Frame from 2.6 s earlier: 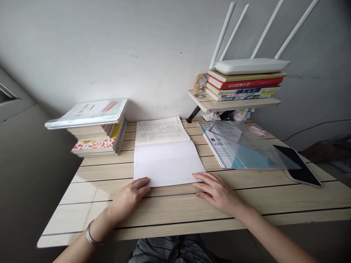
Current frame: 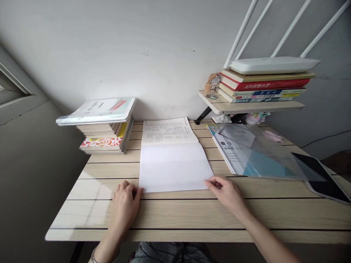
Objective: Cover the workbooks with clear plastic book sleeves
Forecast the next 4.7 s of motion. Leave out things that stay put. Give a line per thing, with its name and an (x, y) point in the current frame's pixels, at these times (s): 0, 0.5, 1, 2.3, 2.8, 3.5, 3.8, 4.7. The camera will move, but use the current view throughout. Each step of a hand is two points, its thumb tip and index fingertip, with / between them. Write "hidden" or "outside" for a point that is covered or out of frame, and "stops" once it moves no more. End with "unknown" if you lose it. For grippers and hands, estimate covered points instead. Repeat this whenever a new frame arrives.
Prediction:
left hand: (140, 187)/(136, 195) (140, 187)/(136, 195) (139, 187)/(136, 195) (155, 196)/(169, 188) (178, 222)/(176, 188) (177, 212)/(178, 188) (174, 212)/(178, 189) (127, 204)/(136, 193)
right hand: (205, 180)/(210, 188) (205, 179)/(210, 187) (206, 180)/(212, 188) (209, 180)/(201, 174) (211, 182)/(201, 181) (176, 205)/(170, 186) (183, 208)/(183, 185) (216, 201)/(216, 184)

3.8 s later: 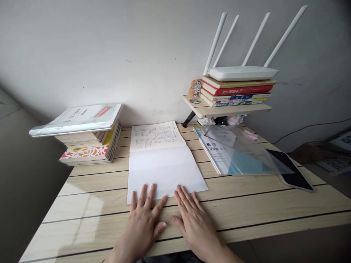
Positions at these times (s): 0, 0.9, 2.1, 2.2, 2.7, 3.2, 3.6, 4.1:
white and tan Chinese workbook: (161, 157) (161, 157) (161, 151) (161, 147) (162, 146) (159, 147) stops
left hand: (165, 222)/(167, 197) (115, 219)/(125, 205) (114, 178)/(121, 173) (115, 169)/(119, 161) (157, 170)/(160, 157) (155, 153)/(154, 145) (149, 140)/(145, 134) (149, 140)/(145, 134)
right hand: (174, 216)/(173, 191) (205, 204)/(205, 187) (218, 158)/(213, 158) (215, 140)/(210, 140) (177, 131)/(171, 125) unknown

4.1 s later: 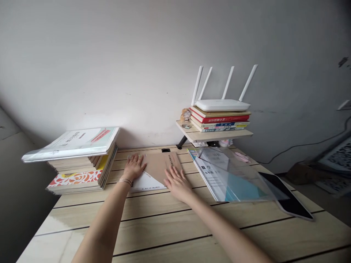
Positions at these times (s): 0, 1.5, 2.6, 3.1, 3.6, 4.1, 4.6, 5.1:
white and tan Chinese workbook: (154, 171) (156, 159) (154, 169) (153, 172) stops
left hand: (146, 163)/(142, 156) (138, 162)/(140, 165) (137, 170)/(133, 163) (136, 182)/(138, 174) (136, 182)/(137, 173) (145, 196)/(145, 182) (165, 202)/(164, 194) (167, 193)/(166, 194)
right hand: (164, 180)/(165, 171) (181, 177)/(175, 169) (168, 160)/(167, 160) (171, 175)/(171, 172) (172, 186)/(173, 183) (166, 196)/(161, 191) (180, 187)/(178, 190) (179, 187)/(176, 188)

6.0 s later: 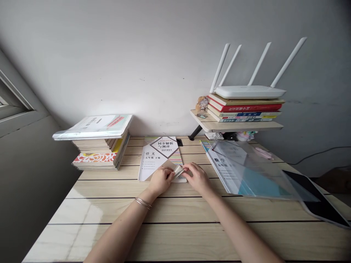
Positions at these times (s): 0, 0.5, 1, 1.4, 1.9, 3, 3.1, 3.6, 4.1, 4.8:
right hand: (183, 171)/(182, 170) (184, 179)/(186, 182) (188, 182)/(188, 182) (188, 181)/(190, 184) (188, 176)/(186, 177) (188, 179)/(187, 182) (188, 178)/(187, 181) (185, 168)/(182, 169) (179, 166)/(179, 167) (190, 176)/(185, 181)

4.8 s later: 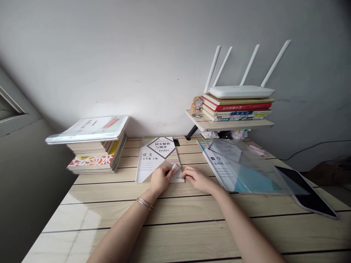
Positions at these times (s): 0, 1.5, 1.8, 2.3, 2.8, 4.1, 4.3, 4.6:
right hand: (188, 176)/(183, 181) (182, 168)/(180, 172) (181, 166)/(179, 168) (180, 164)/(179, 168) (188, 177)/(185, 182) stops

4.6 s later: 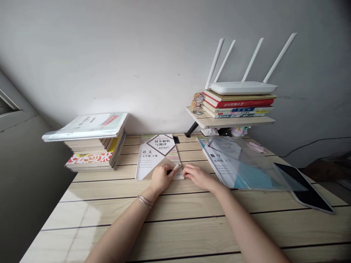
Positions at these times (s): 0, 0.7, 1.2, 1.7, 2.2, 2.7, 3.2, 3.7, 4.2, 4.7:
left hand: (176, 170)/(176, 173) (177, 171)/(177, 173) (177, 170)/(176, 174) (176, 169)/(175, 174) (179, 176)/(179, 174) (179, 179)/(181, 176) (141, 180)/(144, 181) (146, 180)/(145, 182) (139, 171)/(137, 175) unknown
right hand: (186, 174)/(185, 178) (184, 167)/(180, 171) (178, 169)/(176, 165) (186, 164)/(181, 167) (192, 179)/(182, 182) (182, 178)/(181, 180) (185, 179)/(181, 181) (154, 181)/(156, 183) (183, 178)/(181, 180) (181, 174)/(181, 179)

